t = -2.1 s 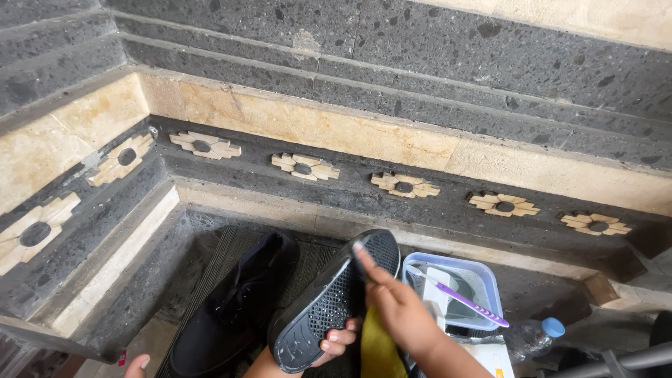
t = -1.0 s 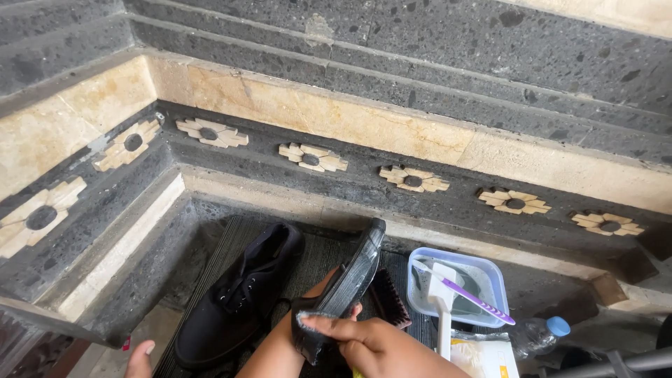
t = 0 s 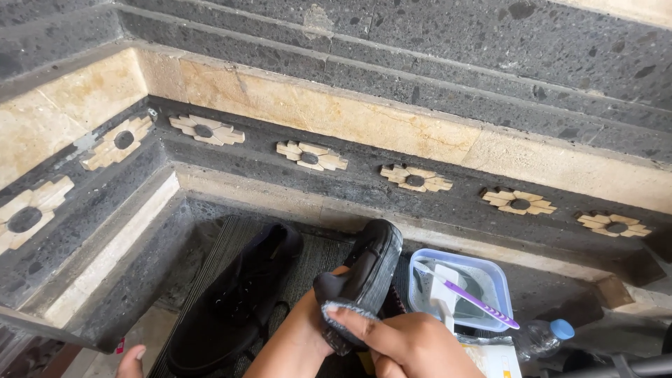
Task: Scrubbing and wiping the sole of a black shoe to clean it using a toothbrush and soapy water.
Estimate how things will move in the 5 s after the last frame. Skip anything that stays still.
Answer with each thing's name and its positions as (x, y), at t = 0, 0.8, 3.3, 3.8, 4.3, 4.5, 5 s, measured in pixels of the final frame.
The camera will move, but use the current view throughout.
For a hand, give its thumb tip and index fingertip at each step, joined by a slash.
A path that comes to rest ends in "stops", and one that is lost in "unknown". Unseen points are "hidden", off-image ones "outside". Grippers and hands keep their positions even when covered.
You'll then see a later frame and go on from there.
black sneaker with textured sole: (360, 286) (346, 277) (342, 286) (342, 285) (374, 282) (391, 273) (406, 258)
yellow and gray cloth: (352, 315) (399, 343) (388, 331) (389, 335) (338, 288) (321, 272) (376, 363)
left hand: (354, 301)/(354, 285) (363, 331)/(360, 332) unknown
right hand: (376, 346)/(333, 313) (415, 301)/(372, 271) (387, 278)/(403, 237) (391, 258)/(373, 263) (420, 250)/(400, 243) (445, 242)/(425, 234) (455, 245)/(439, 232)

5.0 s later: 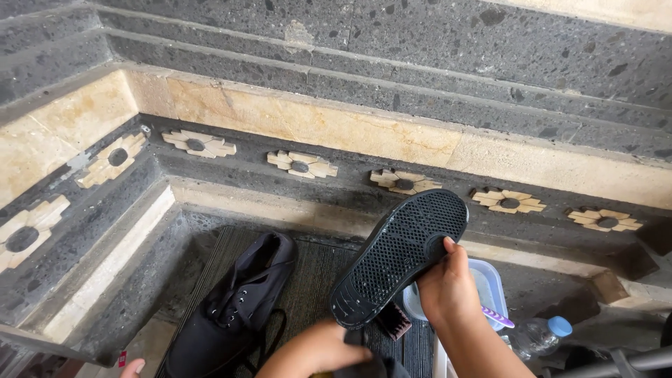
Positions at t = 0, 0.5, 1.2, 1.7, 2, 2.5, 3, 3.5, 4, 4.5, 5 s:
black sneaker with textured sole: (399, 258) (380, 256) (361, 269) (360, 268) (362, 270) (363, 273) (362, 271) (362, 273) (363, 272) (365, 262) (364, 256)
yellow and gray cloth: (373, 363) (362, 374) stops
purple and white toothbrush: (495, 316) (495, 316) (495, 316) (495, 316) (449, 299) (452, 307) (451, 298) (452, 296) stops
white long-handled brush: (440, 357) (440, 357) (440, 357) (440, 357) (440, 357) (440, 357) (440, 357) (424, 330) (421, 328) (417, 323) (411, 320)
left hand: (363, 351)/(370, 332) (362, 324)/(335, 339) (357, 331)/(350, 303) (364, 308)/(330, 271) (359, 300)/(322, 265) (358, 300)/(321, 267) (362, 301)/(331, 271) (361, 301)/(337, 279) (357, 297)/(341, 278) (355, 293)/(343, 265) (347, 289)/(334, 259)
right hand: (447, 243)/(431, 231) (421, 230)/(409, 224) (388, 231)/(382, 231) (398, 254)/(404, 250) (431, 296)/(453, 292) (456, 297)/(458, 291) (465, 297)/(456, 293) (462, 303)/(455, 296) (460, 292)/(457, 287) (462, 289)/(462, 284) (460, 295)/(461, 283)

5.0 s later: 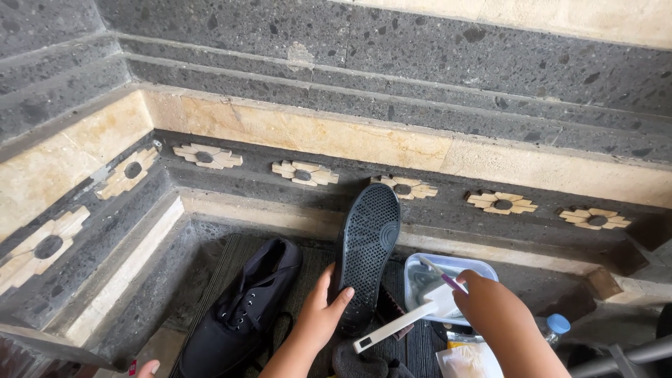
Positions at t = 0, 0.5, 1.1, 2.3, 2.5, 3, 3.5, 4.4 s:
purple and white toothbrush: (449, 281) (451, 279) (420, 234) (392, 221) (386, 233) (389, 234) (401, 234) (395, 218)
left hand: (351, 290)/(338, 263) (363, 309)/(335, 263) (365, 308)/(339, 262) (369, 310)/(336, 266) (369, 310)/(337, 266) (369, 310)/(337, 266) (371, 311)/(335, 264) (383, 333)/(331, 264)
right hand: (459, 293)/(460, 283) (463, 291)/(466, 285) (434, 274)/(432, 248) (404, 254)/(397, 220) (399, 266)/(395, 231) (403, 267)/(397, 234) (412, 269)/(405, 237) (405, 251)/(395, 223)

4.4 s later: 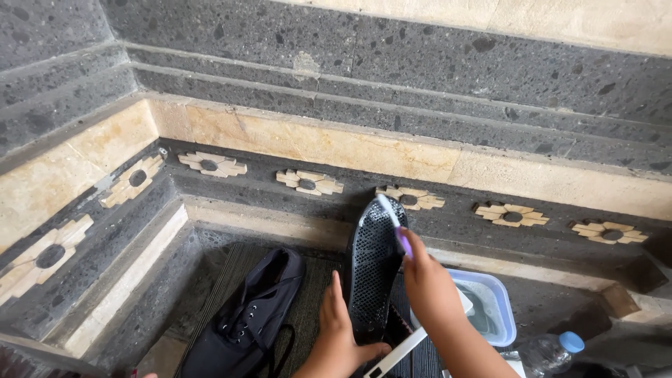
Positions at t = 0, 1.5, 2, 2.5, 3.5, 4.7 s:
purple and white toothbrush: (400, 232) (445, 303) (449, 296) (452, 290) (379, 252) (405, 230)
white long-handled brush: (416, 338) (445, 321) stops
left hand: (388, 348)/(334, 275) (438, 377)/(388, 292) (435, 375)/(379, 289) (388, 324)/(323, 275) (384, 326)/(337, 279) (381, 325)/(336, 278)
right hand: (410, 264)/(400, 234) (475, 365)/(481, 377) unknown

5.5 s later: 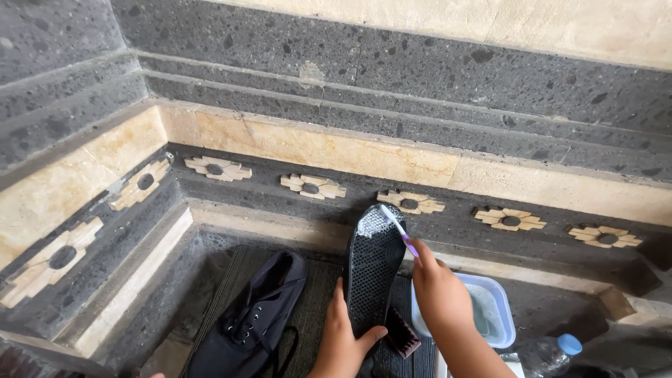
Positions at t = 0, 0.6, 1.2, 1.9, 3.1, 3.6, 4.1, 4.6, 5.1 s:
purple and white toothbrush: (406, 240) (388, 259) (392, 260) (388, 268) (396, 262) (393, 265) (376, 282) (375, 277) (388, 268)
left hand: (383, 327)/(339, 280) (382, 326)/(338, 279) (369, 360)/(336, 308) (370, 357)/(337, 308) (367, 358)/(339, 310) (368, 360)/(336, 313) (365, 357)/(333, 310) stops
right hand: (417, 263)/(410, 244) (408, 294)/(394, 263) (406, 278)/(406, 274) (399, 285)/(408, 290) (408, 280)/(410, 280) (406, 282)/(409, 283) (391, 300)/(393, 295) (386, 296)/(393, 297) (396, 288)/(400, 292)

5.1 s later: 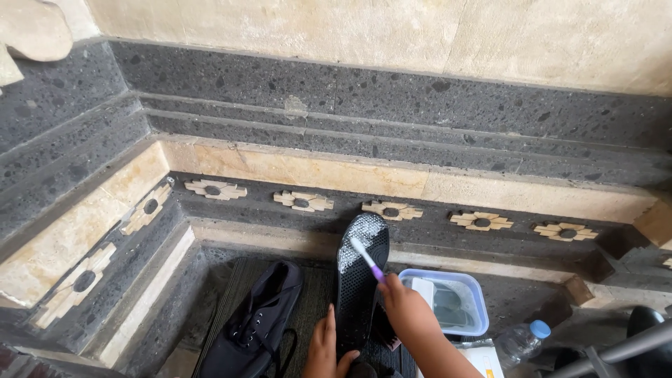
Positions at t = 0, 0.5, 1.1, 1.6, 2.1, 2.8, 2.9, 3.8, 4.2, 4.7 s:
purple and white toothbrush: (375, 269) (398, 256) (429, 279) (416, 305) (425, 298) (393, 264) (394, 269) (390, 254) (389, 256) (388, 243)
left hand: (359, 346)/(331, 306) (360, 347)/(332, 307) (360, 348)/(332, 306) (361, 348)/(331, 307) (362, 348)/(331, 307) (340, 330)/(335, 306) (340, 330)/(335, 306) (361, 345)/(333, 306) (335, 329)/(333, 308) (362, 338)/(332, 305)
right hand: (382, 286)/(387, 289) (402, 272)/(404, 283) (437, 295)/(442, 304) (439, 338)/(435, 330) (441, 324)/(440, 321) (399, 286)/(403, 292) (399, 291)/(402, 296) (395, 274)/(397, 282) (392, 275)/(395, 282) (394, 262)/(399, 270)

